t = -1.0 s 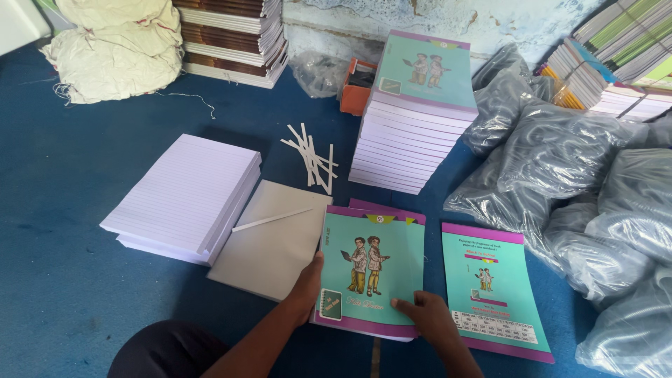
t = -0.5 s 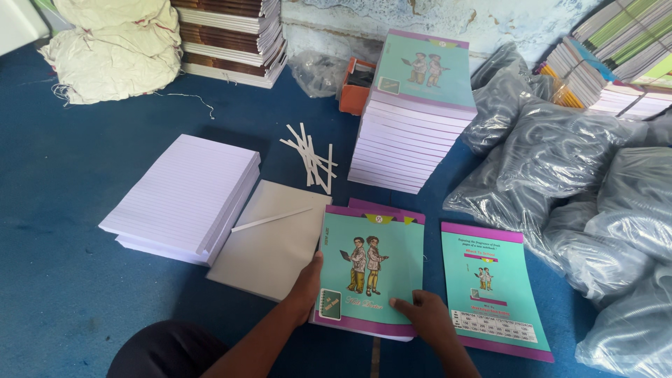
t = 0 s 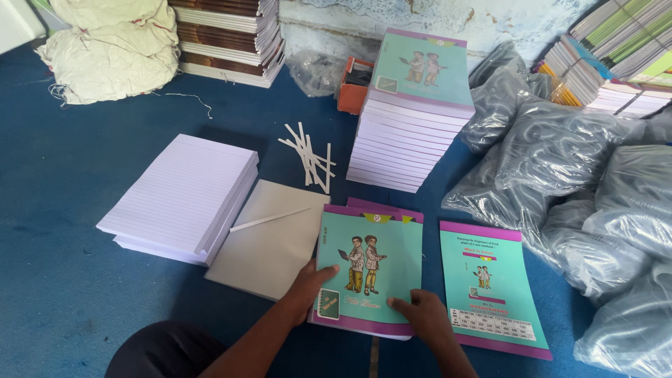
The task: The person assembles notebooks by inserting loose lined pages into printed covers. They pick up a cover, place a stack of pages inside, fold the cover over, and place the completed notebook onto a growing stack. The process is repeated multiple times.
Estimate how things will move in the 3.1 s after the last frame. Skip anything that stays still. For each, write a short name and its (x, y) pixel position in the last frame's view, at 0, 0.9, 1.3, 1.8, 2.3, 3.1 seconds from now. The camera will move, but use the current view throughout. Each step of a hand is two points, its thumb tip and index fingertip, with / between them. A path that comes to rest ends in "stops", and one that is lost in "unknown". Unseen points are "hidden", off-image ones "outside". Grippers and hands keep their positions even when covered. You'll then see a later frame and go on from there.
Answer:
lined pages with teal illustrated front cover: (369, 270) (365, 269) (365, 269) (365, 269) (365, 260) (349, 242)
teal back cover sheet with white inner side: (490, 287) (490, 287) (488, 285) (497, 268) (481, 266) (402, 281)
left hand: (336, 268)/(332, 264) (337, 270)/(333, 260) (336, 269)/(331, 260) (337, 269)/(332, 259) (333, 265)/(331, 252) (318, 249)/(322, 242)
right hand: (389, 301)/(402, 314) (435, 297)/(473, 282) (459, 296)/(469, 297) (492, 279)/(491, 273) (512, 268)/(529, 251) (425, 275)/(432, 276)

